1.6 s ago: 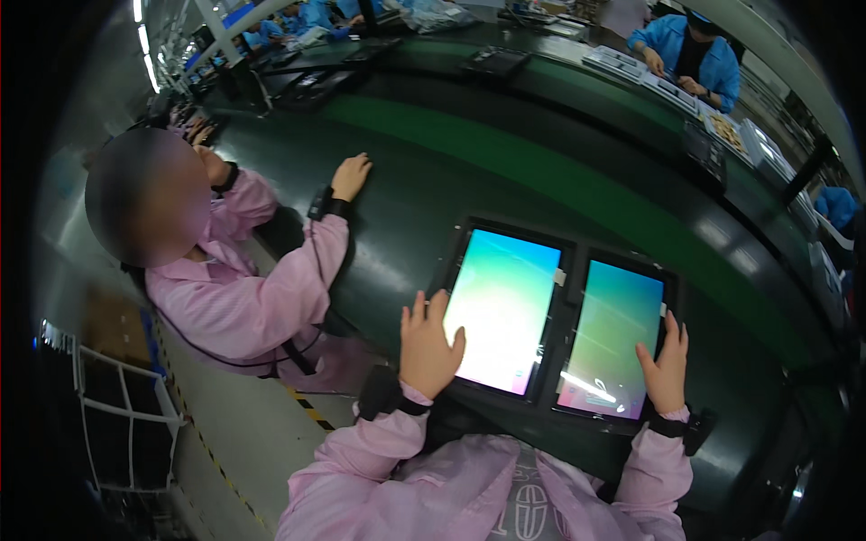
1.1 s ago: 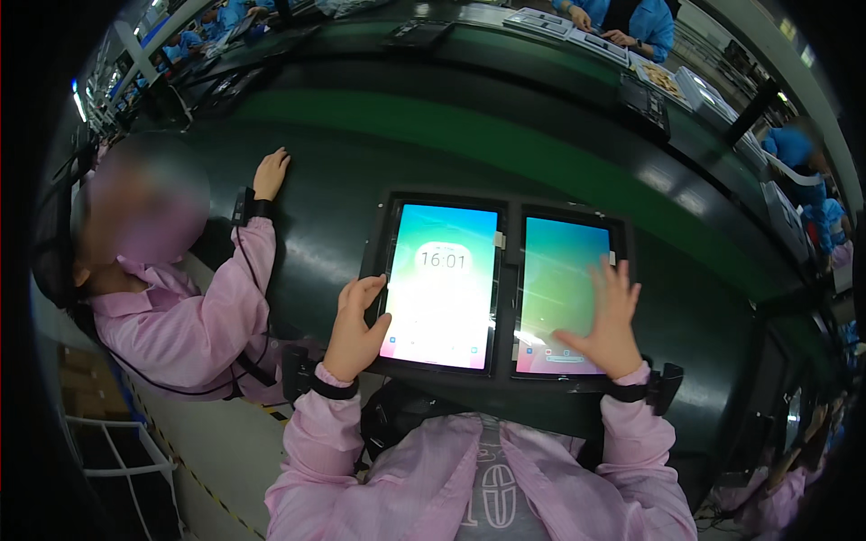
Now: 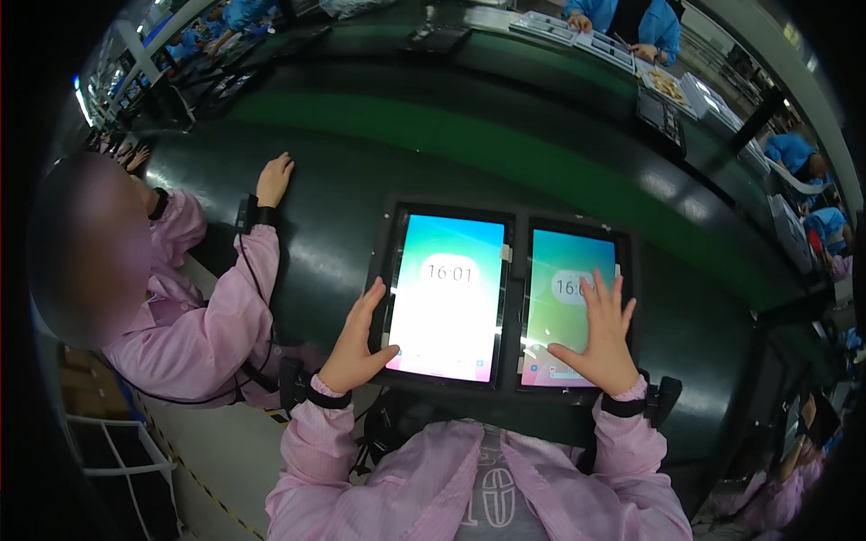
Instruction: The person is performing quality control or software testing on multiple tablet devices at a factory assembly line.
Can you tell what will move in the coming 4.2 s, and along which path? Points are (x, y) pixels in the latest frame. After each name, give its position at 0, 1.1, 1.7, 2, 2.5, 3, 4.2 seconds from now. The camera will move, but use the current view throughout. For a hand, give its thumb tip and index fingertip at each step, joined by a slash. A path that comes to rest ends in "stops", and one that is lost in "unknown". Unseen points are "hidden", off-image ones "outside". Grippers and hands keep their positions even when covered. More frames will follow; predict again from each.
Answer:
left hand: (394, 350)/(381, 286) (445, 272)/(468, 229) (444, 275)/(474, 239) (459, 285)/(499, 256) (429, 277)/(469, 244) (386, 302)/(418, 281) (446, 284)/(483, 263)

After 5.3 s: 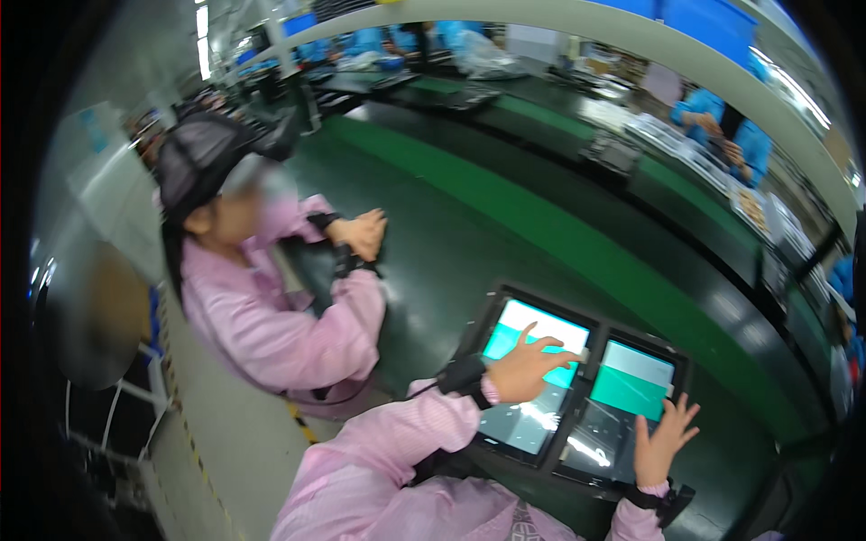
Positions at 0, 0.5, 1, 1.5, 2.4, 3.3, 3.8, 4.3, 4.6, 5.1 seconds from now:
left hand: (534, 378)/(574, 357) (541, 374)/(574, 359) (525, 356)/(555, 338) (474, 316)/(492, 294) (473, 323)/(493, 305) (471, 354)/(478, 302) (444, 409)/(463, 342) (483, 346)/(490, 291) (482, 347)/(494, 294) (445, 411)/(463, 345)
right hand: (639, 420)/(665, 405) (642, 417)/(663, 401) (636, 417)/(663, 395) (623, 416)/(656, 388) (592, 384)/(623, 350) (578, 423)/(612, 355) (558, 463)/(565, 387) (588, 400)/(619, 356) (587, 403)/(623, 352) (554, 465)/(561, 387)

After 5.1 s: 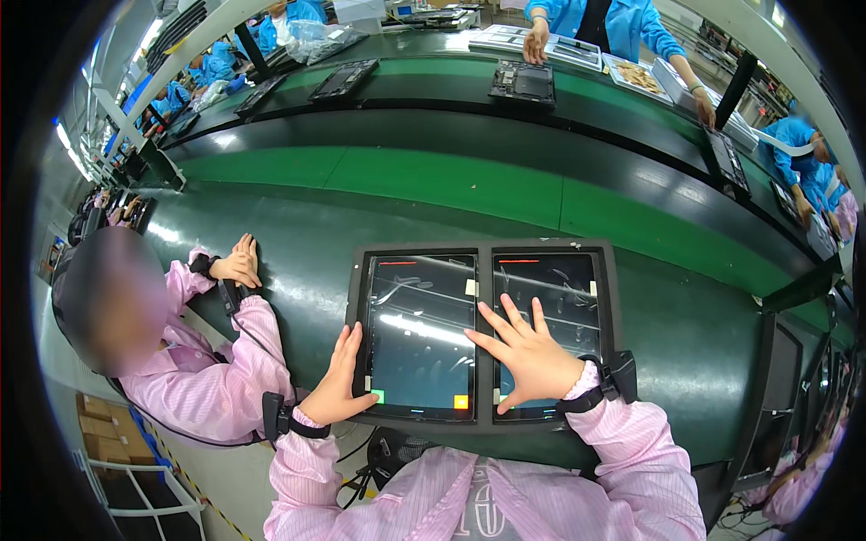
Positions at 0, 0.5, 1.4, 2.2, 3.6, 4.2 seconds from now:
left hand: (374, 397)/(358, 328) (380, 329)/(360, 276) (372, 393)/(343, 324) (376, 338)/(351, 283) (298, 505)/(317, 496) (385, 313)/(388, 277)
right hand: (503, 411)/(470, 332) (503, 342)/(520, 284) (506, 405)/(477, 324) (504, 345)/(515, 300) (611, 513)/(584, 503) (570, 298)/(582, 266)

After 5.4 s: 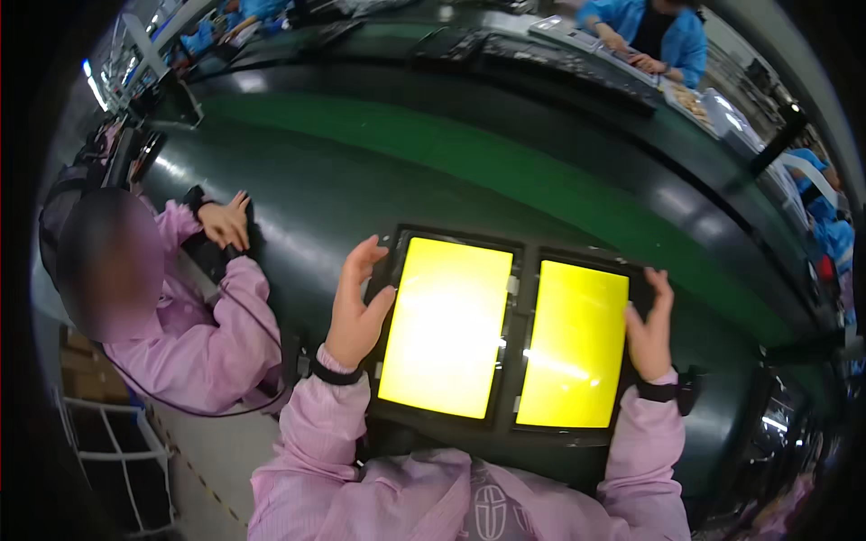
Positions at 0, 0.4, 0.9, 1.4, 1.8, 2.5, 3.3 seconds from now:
black tray holding two tablets: (516, 337) (516, 337) (516, 337) (516, 337) (516, 337) (466, 305) (305, 228)
left hand: (385, 299)/(373, 245) (378, 383)/(352, 339) (383, 385)/(357, 326) (397, 308)/(387, 251) (397, 303)/(400, 250) (411, 414)/(415, 412) (485, 389)/(486, 375)
right hand: (613, 315)/(639, 276) (632, 307)/(654, 271) (526, 413)/(527, 339) (548, 345)/(575, 295) (549, 349)/(571, 296) (596, 336)/(627, 304) (415, 318)/(413, 283)

